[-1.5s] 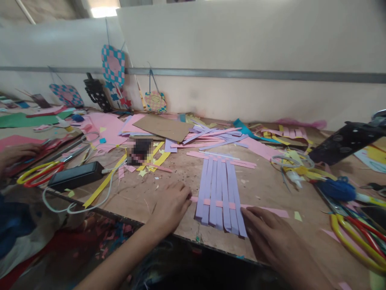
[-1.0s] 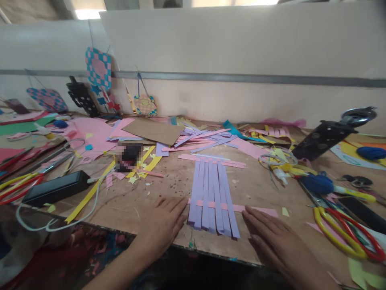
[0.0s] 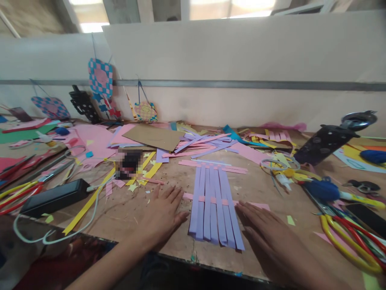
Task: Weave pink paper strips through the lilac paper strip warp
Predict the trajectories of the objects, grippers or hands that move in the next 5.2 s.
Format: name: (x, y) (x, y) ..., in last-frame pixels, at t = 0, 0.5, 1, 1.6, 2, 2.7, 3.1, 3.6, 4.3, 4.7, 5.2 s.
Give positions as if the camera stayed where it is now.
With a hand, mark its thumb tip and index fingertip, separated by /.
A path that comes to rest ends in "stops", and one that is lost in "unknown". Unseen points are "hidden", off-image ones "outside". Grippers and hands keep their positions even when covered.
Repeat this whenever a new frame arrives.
pink paper strip: (222, 201) (222, 201) (222, 198) (220, 189) stops
left hand: (189, 211)/(184, 194) (193, 214)/(190, 194) (191, 210)/(187, 190) (191, 198)/(186, 181) (189, 199)/(190, 184) (191, 200)/(189, 184) (191, 199)/(189, 183) (192, 198)/(190, 182) (183, 185)/(186, 183) (183, 182)/(182, 185) (184, 176)/(184, 181)
right hand: (247, 227)/(234, 208) (246, 230)/(234, 209) (246, 229)/(232, 208) (239, 212)/(230, 196) (210, 231)/(196, 209) (214, 237)/(200, 215) (230, 213)/(222, 197) (232, 210)/(222, 196) (227, 209)/(215, 196) (237, 195)/(229, 191) (237, 195)/(236, 199)

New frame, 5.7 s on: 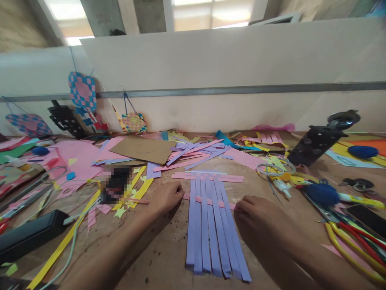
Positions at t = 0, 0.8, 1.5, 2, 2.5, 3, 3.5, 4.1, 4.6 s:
pink paper strip: (218, 204) (217, 200) (216, 195) (216, 197) (215, 196) (214, 192) stops
left hand: (179, 191)/(179, 197) (179, 191)/(179, 197) (179, 187)/(180, 192) (179, 187)/(180, 191) (179, 187)/(179, 192) (178, 188)/(179, 191) (179, 187)/(180, 190) (179, 186)/(181, 190) (199, 196)/(206, 189)
right hand: (242, 209)/(241, 216) (240, 204)/(241, 210) (235, 201)/(230, 201) (224, 223)/(208, 215) (234, 200)/(237, 206) (232, 194)/(234, 203) (232, 195)/(235, 205) (217, 225)/(204, 212) (217, 226)/(205, 212)

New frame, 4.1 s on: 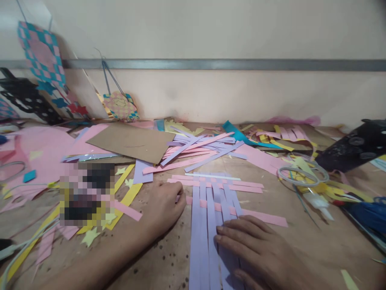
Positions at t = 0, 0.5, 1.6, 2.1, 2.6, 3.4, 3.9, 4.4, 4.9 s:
pink paper strip: (226, 209) (227, 209) (225, 208) (226, 208) (225, 206) (226, 208) (224, 201) (224, 199) (224, 198)
left hand: (177, 196)/(179, 202) (205, 219)/(215, 207) (222, 246)/(219, 211) (201, 243)/(204, 209) (188, 243)/(191, 204) (217, 251)/(223, 217) (229, 245)/(224, 210) (229, 235)/(224, 205) (230, 235)/(225, 203)
right hand: (232, 268)/(213, 245) (233, 268)/(214, 245) (230, 272)/(219, 249) (238, 259)/(219, 242) (259, 238)/(243, 221) (239, 273)/(219, 234) (232, 287)/(220, 243) (233, 270)/(219, 243) (238, 276)/(221, 239)

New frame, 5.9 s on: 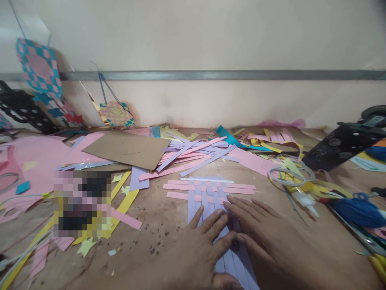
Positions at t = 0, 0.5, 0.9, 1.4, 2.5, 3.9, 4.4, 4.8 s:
left hand: outside/(239, 233) outside/(238, 243) outside/(241, 242) outside/(245, 242) outside/(231, 232) outside/(227, 238) stops
right hand: (237, 233)/(221, 207) (219, 232)/(207, 208) (226, 230)/(216, 207) (242, 232)/(229, 207) (224, 226)/(214, 201) (212, 226)/(203, 203) (199, 228)/(191, 203) (226, 231)/(215, 205)

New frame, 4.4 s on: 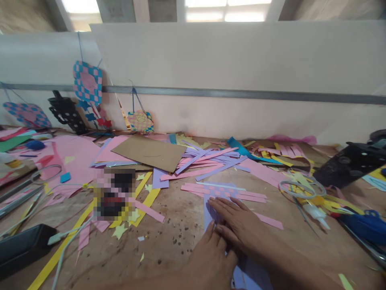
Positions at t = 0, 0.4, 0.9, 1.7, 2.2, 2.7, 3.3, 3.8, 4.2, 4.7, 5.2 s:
pink paper strip: (232, 207) (231, 206) (228, 202) stops
left hand: outside/(239, 239) outside/(242, 237) outside/(242, 237) outside/(268, 256) (262, 283)/(262, 261) (258, 272)/(263, 259) (261, 274)/(265, 261) (260, 280)/(263, 269) unknown
right hand: (215, 226)/(207, 204) (240, 232)/(228, 208) (247, 237)/(237, 210) (256, 238)/(244, 214) (244, 234)/(232, 210) (242, 223)/(232, 203) (238, 220)/(227, 199) (229, 218)/(216, 198) (212, 216)/(203, 197) (211, 216)/(202, 195) (213, 215)/(204, 194)

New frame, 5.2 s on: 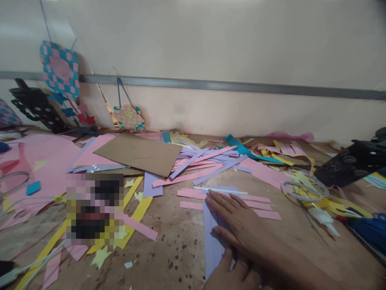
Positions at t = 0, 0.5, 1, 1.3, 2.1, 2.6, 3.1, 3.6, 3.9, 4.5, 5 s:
left hand: outside/(268, 286) outside/(270, 278) outside/(277, 274) outside/(276, 276) outside/(277, 277) outside/(276, 277) outside/(278, 277) outside/(272, 280) outside/(274, 279) outside/(272, 276) outside/(269, 278)
right hand: (215, 226)/(204, 201) (233, 238)/(222, 209) (232, 236)/(221, 207) (245, 231)/(232, 205) (251, 236)/(239, 217) (238, 229)/(226, 203) (236, 230)/(226, 203) (227, 231)/(216, 204) (227, 229)/(216, 202) (224, 227)/(216, 201) (238, 235)/(226, 205)

